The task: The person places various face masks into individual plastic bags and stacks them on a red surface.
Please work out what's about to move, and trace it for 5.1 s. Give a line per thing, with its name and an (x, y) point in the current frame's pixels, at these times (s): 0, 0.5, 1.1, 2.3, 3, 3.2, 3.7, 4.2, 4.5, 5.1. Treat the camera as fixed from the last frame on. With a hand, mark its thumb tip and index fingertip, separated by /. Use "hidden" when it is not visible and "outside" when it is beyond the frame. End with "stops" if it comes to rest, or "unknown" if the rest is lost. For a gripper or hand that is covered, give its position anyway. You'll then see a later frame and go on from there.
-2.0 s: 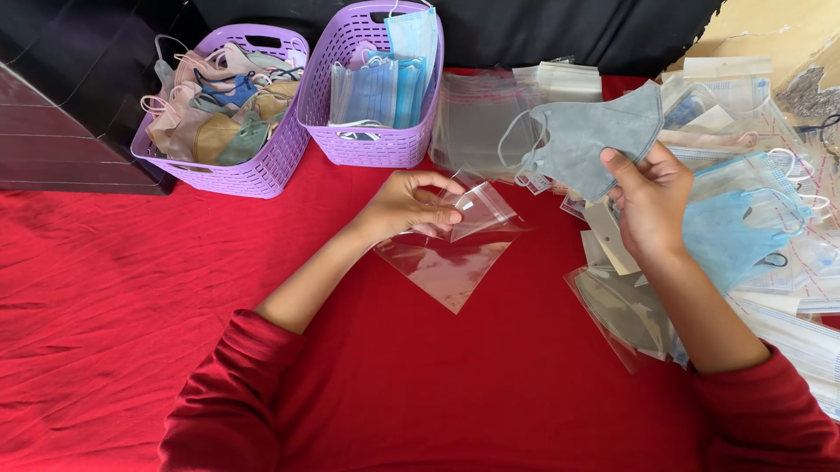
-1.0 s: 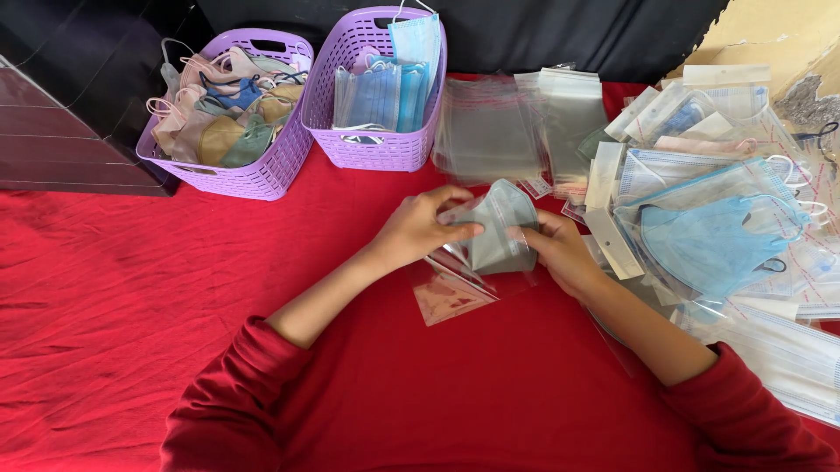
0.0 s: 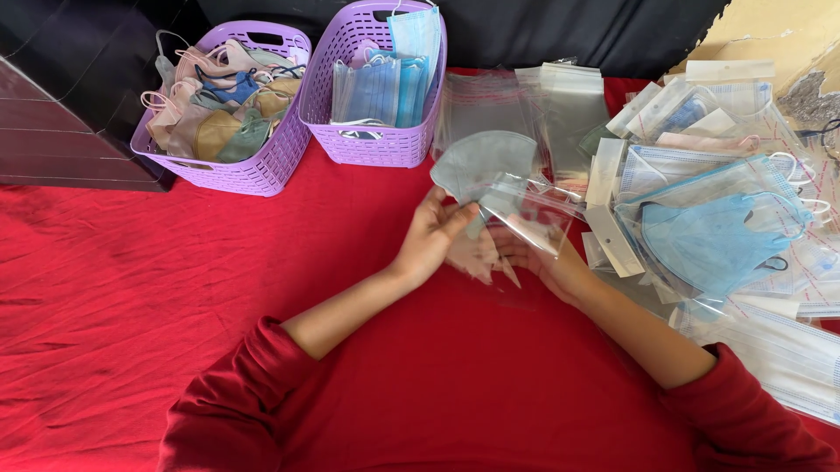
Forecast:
grey face mask: (483, 165) (514, 179) (482, 193) (542, 179) (516, 240) (517, 241) (509, 260) (484, 285) (503, 226) (488, 230)
clear plastic bag: (505, 233) (483, 261) (467, 238) (456, 256) (451, 283) (451, 285) (446, 279) (471, 296) (490, 238) (485, 227)
left hand: (475, 205)/(471, 187) (472, 208)/(472, 197) (455, 189)/(452, 184) (460, 218)/(459, 214) (487, 251)/(493, 228) (492, 252)/(500, 231) (481, 234)/(489, 228) (487, 226)/(496, 217) (427, 158)/(469, 213) (478, 227)/(484, 203)
right hand: (515, 219)/(487, 233) (527, 197)/(535, 212) (530, 209)/(535, 189) (560, 182)/(567, 193) (554, 231)/(551, 230) (555, 229)/(552, 228) (540, 243)/(534, 243) (496, 265)/(491, 248) (522, 215)/(526, 206) (503, 227)/(508, 217)

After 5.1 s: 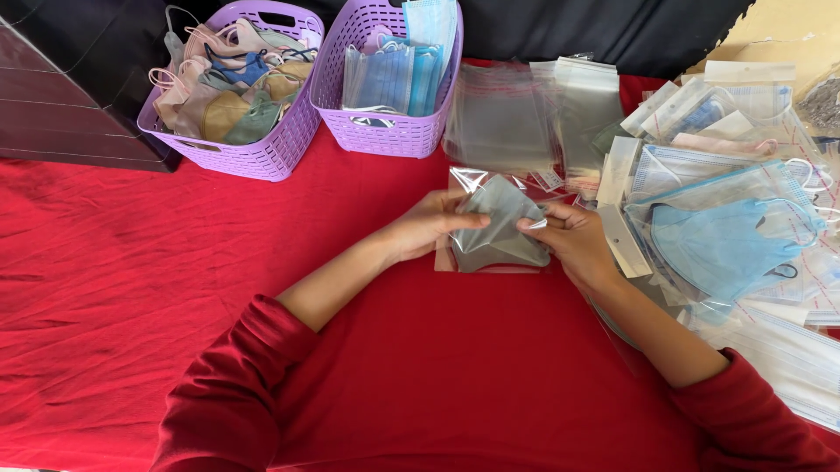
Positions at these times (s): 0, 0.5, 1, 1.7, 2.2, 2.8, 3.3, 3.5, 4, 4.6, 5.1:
grey face mask: (499, 226) (502, 222) (501, 221) (498, 211) (489, 196) (495, 195) (528, 227) (637, 215) (768, 204) stops
clear plastic bag: (496, 223) (504, 224) (504, 221) (502, 212) (493, 196) (498, 195) (535, 228) (641, 218) (768, 205) stops
left hand: (490, 222)/(496, 198) (489, 216)/(494, 199) (491, 215)/(499, 193) (492, 200)/(495, 191) (467, 182)/(469, 177) (475, 183)/(473, 182) (499, 216)/(504, 200) (497, 230)/(506, 210) (505, 277)/(518, 243) (402, 154)/(403, 150) (190, 82)/(196, 69)
right hand: (514, 223)/(520, 214) (528, 219)/(538, 227) (518, 215)/(525, 225) (522, 219)/(519, 206) (548, 206)/(527, 190) (550, 198)/(543, 190) (581, 208)/(572, 183) (694, 186)/(680, 159) (782, 146)/(824, 104) (493, 240)/(484, 217) (494, 241)/(485, 217)

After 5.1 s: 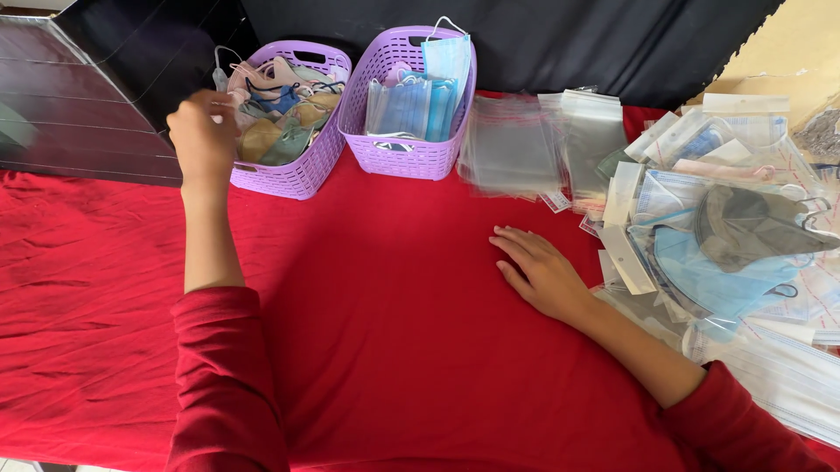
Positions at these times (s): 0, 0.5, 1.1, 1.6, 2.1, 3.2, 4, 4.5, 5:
green face mask: (287, 143) (287, 130) (476, 188) (491, 248) (476, 208) (508, 240) stops
clear plastic bag: hidden hidden hidden hidden hidden (511, 148) (515, 163) (495, 271) (481, 259)
left hand: (224, 114)/(231, 103) (290, 159)/(264, 143) (462, 162)/(473, 143) (471, 233)/(473, 220) (454, 208)/(454, 195) (497, 182)/(499, 178) (498, 193)/(498, 191) (472, 297)/(471, 276) (490, 209)/(492, 197)
right hand: (499, 263)/(491, 241) (501, 264)/(492, 241) (511, 257)/(501, 235) (536, 225)/(534, 224) (535, 230)/(540, 232) (534, 251)/(532, 217) (533, 240)/(517, 228) (518, 236)/(520, 230) (528, 227)/(528, 220)

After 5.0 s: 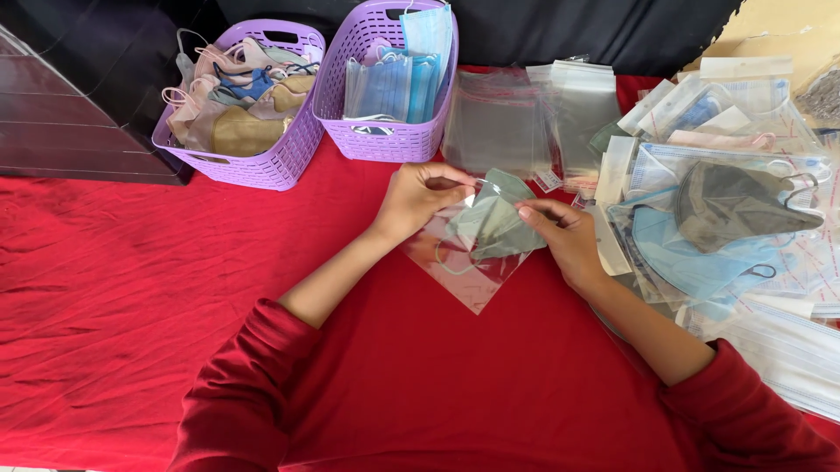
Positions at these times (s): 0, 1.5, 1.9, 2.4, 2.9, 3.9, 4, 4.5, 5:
green face mask: (499, 216) (488, 238) (561, 155) (532, 171) (510, 196) (498, 211) (496, 216) (497, 223) (479, 245)
clear plastic bag: (470, 243) (477, 258) (468, 225) (457, 244) (433, 246) (426, 239) (423, 245) (420, 253) (436, 271)
left hand: (477, 190)/(479, 178) (482, 224)/(478, 204) (460, 203)/(456, 177) (464, 209)/(467, 183) (448, 203)/(448, 191) (432, 181)/(442, 191) (435, 187)/(444, 196) (444, 197)/(455, 198) (463, 213)/(472, 211)
right hand: (518, 208)/(518, 200) (509, 223)/(503, 217) (571, 179)/(608, 142) (556, 193)/(561, 169) (537, 211)/(536, 180) (521, 216)/(521, 199) (517, 221)/(516, 203) (517, 227)/(514, 213) (503, 228)/(496, 224)

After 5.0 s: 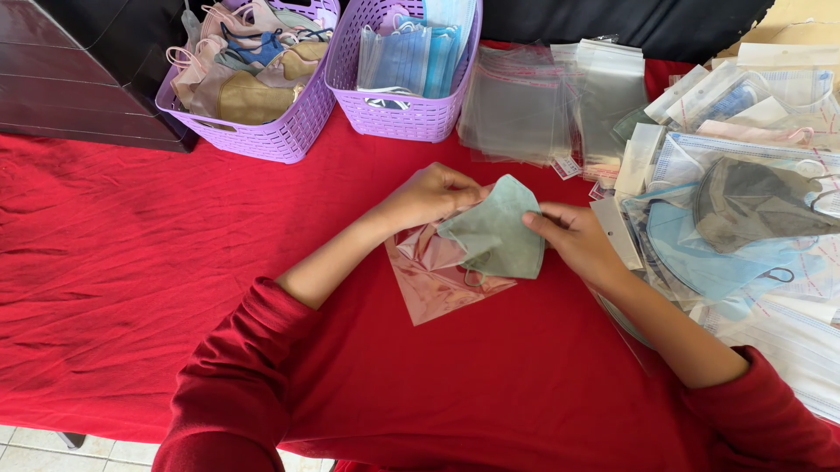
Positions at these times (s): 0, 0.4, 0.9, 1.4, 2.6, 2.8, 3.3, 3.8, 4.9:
green face mask: (497, 231) (485, 243) (503, 210) (518, 193) (495, 182) (503, 195) (507, 190) (760, 193) (790, 197)
clear plastic bag: (449, 256) (459, 256) (474, 205) (508, 183) (506, 183) (509, 195) (514, 185) (766, 195) (785, 197)
left hand: (481, 197)/(490, 196) (483, 195)/(493, 200) (425, 93)/(422, 79) (486, 186)/(484, 173) (481, 174)/(479, 158) (499, 186)/(501, 170) (491, 202)/(493, 183) (497, 215)/(511, 206) (274, 98)/(267, 90)
right hand: (521, 214)/(513, 211) (511, 233)/(509, 232) (531, 213)/(532, 213) (544, 200)/(540, 195) (586, 175)/(599, 147) (554, 193)/(575, 164) (563, 186)/(562, 180) outside (499, 247)/(491, 220)

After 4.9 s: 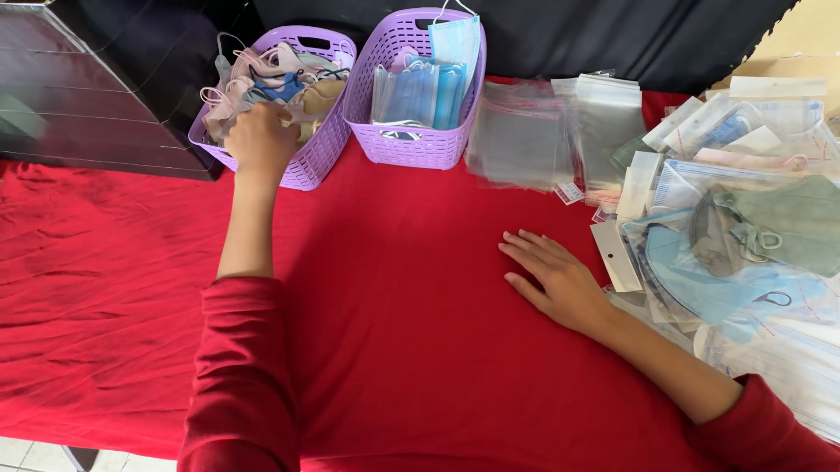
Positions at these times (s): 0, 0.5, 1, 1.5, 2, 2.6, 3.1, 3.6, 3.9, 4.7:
tan face mask: (291, 131) (288, 124) (281, 78) (341, 76) (548, 230) (542, 218) (564, 208) (580, 199) stops
clear plastic bags: hidden hidden hidden hidden hidden hidden (523, 142) (489, 231) (487, 240) (518, 178)
left hand: (294, 131)/(288, 124) (259, 122)/(239, 110) (262, 80)/(243, 98) (318, 67)/(335, 72) (534, 228)/(530, 245) (515, 174)/(518, 194) (501, 188)/(507, 182) (461, 254)/(458, 247) (481, 236)/(458, 232) (491, 158)/(484, 152)
right hand: (507, 275)/(499, 248) (508, 274)/(500, 248) (511, 280)/(500, 247) (513, 277)/(502, 245) (574, 231)/(552, 218) (554, 232)/(553, 223) (573, 224)/(574, 217) (586, 218)/(587, 211) stops

